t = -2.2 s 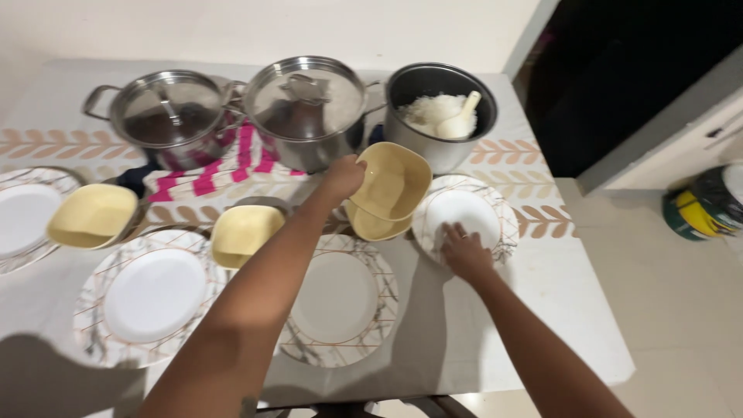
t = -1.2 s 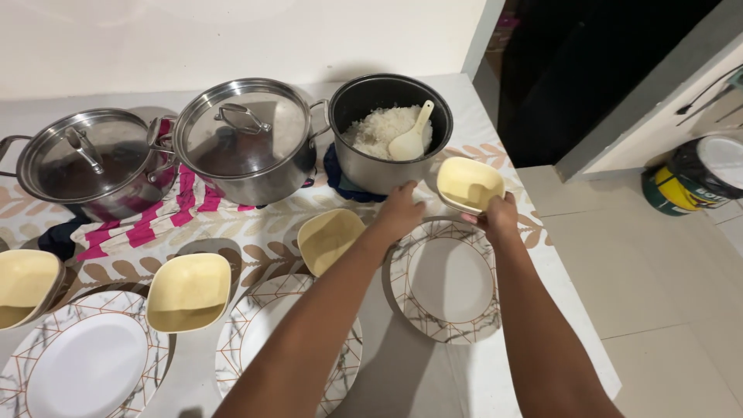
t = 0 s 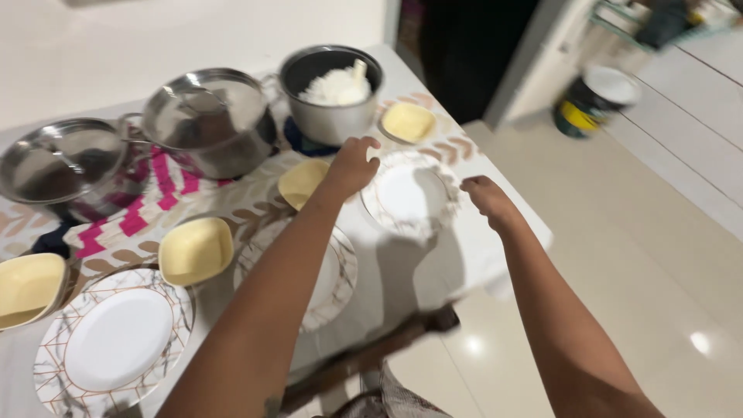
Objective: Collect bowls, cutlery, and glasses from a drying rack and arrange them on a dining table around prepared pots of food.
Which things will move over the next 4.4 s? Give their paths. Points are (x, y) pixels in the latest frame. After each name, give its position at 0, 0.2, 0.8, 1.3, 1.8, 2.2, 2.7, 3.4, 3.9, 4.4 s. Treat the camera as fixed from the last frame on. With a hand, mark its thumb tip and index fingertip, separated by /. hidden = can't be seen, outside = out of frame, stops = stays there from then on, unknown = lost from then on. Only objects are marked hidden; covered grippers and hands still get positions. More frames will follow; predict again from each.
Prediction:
left hand: (375, 161)/(376, 146) (416, 179)/(418, 164) (617, 232)/(618, 215) outside outside outside outside outside outside outside
right hand: (463, 185)/(464, 184) (498, 216)/(494, 212) outside/(733, 323) outside outside outside outside outside outside outside

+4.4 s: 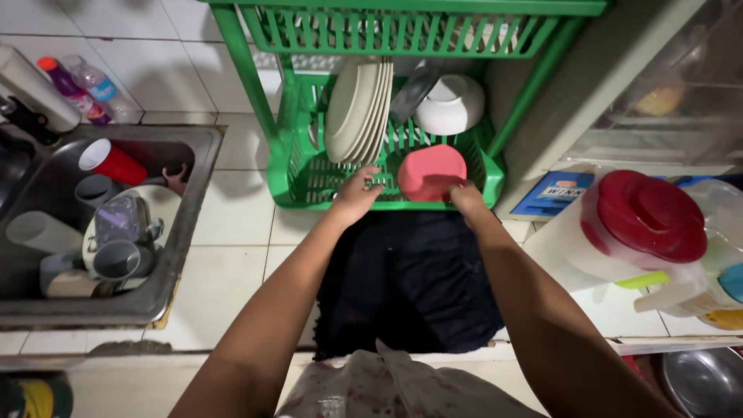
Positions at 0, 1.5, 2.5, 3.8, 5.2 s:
nested pink plastic bowls: (432, 173) (378, 165) (378, 154) (422, 217) outside
small steel bowl: (411, 95) (411, 95) (385, 109) (478, 265) outside
left hand: (382, 187)/(376, 169) (408, 214)/(398, 143) (401, 169)/(373, 135) (380, 197)/(399, 194) outside
right hand: (449, 187)/(449, 183) (410, 167)/(405, 162) (395, 111)/(397, 102) (439, 289)/(432, 273) outside

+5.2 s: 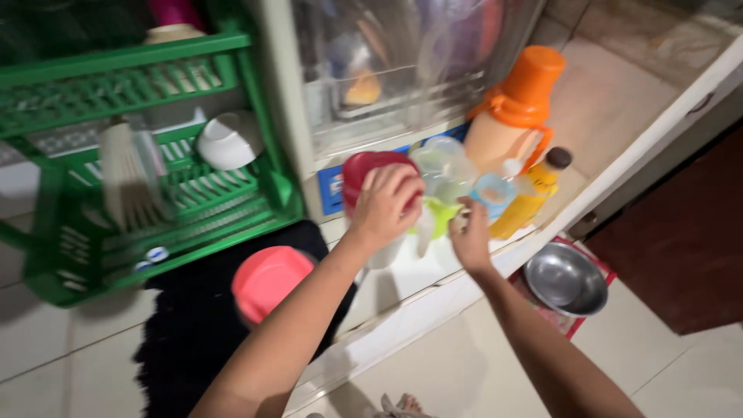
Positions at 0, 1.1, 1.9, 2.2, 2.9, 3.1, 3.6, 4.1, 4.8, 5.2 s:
clear plastic cutlery holder lid: (442, 166) (409, 184) (383, 164) (374, 139) (350, 177) stops
bunch of metal spoons: hidden hidden hidden (408, 208) (408, 208) (405, 217) (377, 206) (379, 205) (385, 240) (389, 237)
left hand: (419, 201)/(420, 187) (371, 236)/(360, 232) (398, 244)/(401, 225) (377, 233)/(386, 226) (390, 230)/(386, 223) (396, 217)/(392, 188) (380, 196)/(387, 205) (383, 199)/(394, 195) (406, 244)/(392, 243) (398, 238)/(394, 244)
right hand: (452, 222)/(460, 201) (429, 229)/(420, 181) (390, 186)/(381, 163) (379, 148)/(381, 135) (411, 249)/(414, 224) (421, 223)/(414, 221) (418, 166)/(402, 165) (400, 230)/(401, 226) (402, 198)/(396, 197) (425, 262)/(428, 257)

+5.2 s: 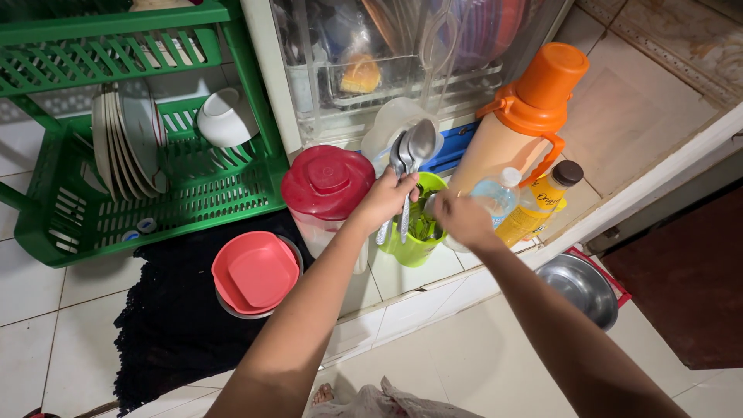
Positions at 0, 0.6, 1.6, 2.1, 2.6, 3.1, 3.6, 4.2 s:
bunch of metal spoons: (406, 172) (403, 196) (384, 141) (385, 141) (383, 147) (378, 145) (377, 146) (384, 153)
left hand: (417, 175)/(411, 180) (411, 190)/(410, 210) (396, 132)/(407, 137) (393, 124)/(401, 133) (392, 129)/(401, 140) (389, 127)/(400, 135) (387, 127)/(401, 136) (393, 133)/(406, 139)
right hand: (438, 204)/(442, 200) (442, 201)/(441, 195) (439, 147)/(427, 137) (400, 180)/(399, 172) (440, 179)/(431, 158) (432, 183)/(434, 174) (430, 182)/(426, 173) (420, 172)/(418, 169)

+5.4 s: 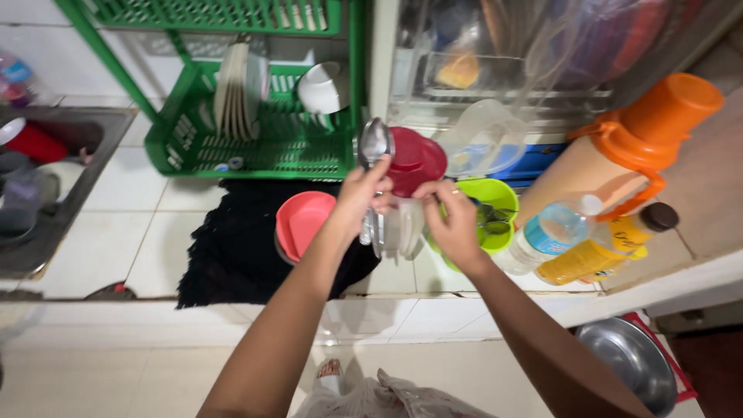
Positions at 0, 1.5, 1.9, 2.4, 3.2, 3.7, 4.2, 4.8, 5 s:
bunch of metal spoons: (374, 180) (288, 221) (312, 239) stops
bunch of metal forks: hidden hidden hidden (470, 216) (483, 206) (479, 215) (481, 194) (466, 157) (465, 153)
left hand: (387, 158)/(382, 173) (297, 198)/(282, 220) (305, 191)/(283, 195) (445, 168)/(449, 163) (481, 197)/(486, 187) (489, 234)/(479, 219) (488, 174)/(488, 172) (478, 134)/(477, 139) (483, 142)/(476, 145)
right hand: (429, 194)/(421, 192) (315, 239)/(315, 226) (342, 232)/(329, 221) (490, 205)/(485, 196) (488, 218)/(494, 212) (486, 204)/(492, 201) (497, 194)/(499, 184) (507, 213)/(504, 211) (512, 204)/(511, 201)

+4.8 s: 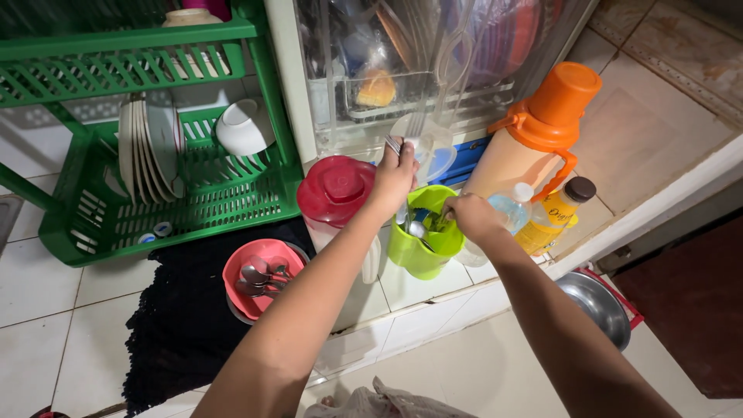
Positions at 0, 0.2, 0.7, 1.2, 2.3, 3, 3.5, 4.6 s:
nested pink plastic bowls: (262, 276) (262, 276) (262, 276) (262, 276) (264, 199) (255, 205) (232, 204) outside
small steel bowl: (266, 286) (266, 286) (266, 286) (266, 286) (269, 205) (258, 212) (238, 209) outside
bunch of metal spoons: (262, 279) (262, 279) (262, 279) (262, 279) (287, 216) (275, 222) (258, 222) outside
bunch of metal forks: (404, 168) (403, 165) (405, 190) (352, 182) (256, 207) (261, 220) (241, 220) outside
left hand: (412, 145)/(412, 150) (418, 153)/(411, 156) (439, 183)/(425, 168) (354, 148)/(366, 170) (266, 214)/(244, 206) (260, 214)/(244, 194) (220, 198)/(187, 184) outside
right hand: (451, 215)/(447, 213) (454, 206)/(452, 203) (447, 160)/(451, 158) (390, 134)/(396, 128) (287, 209)/(303, 190) (282, 220)/(279, 214) (265, 213)/(257, 205) outside

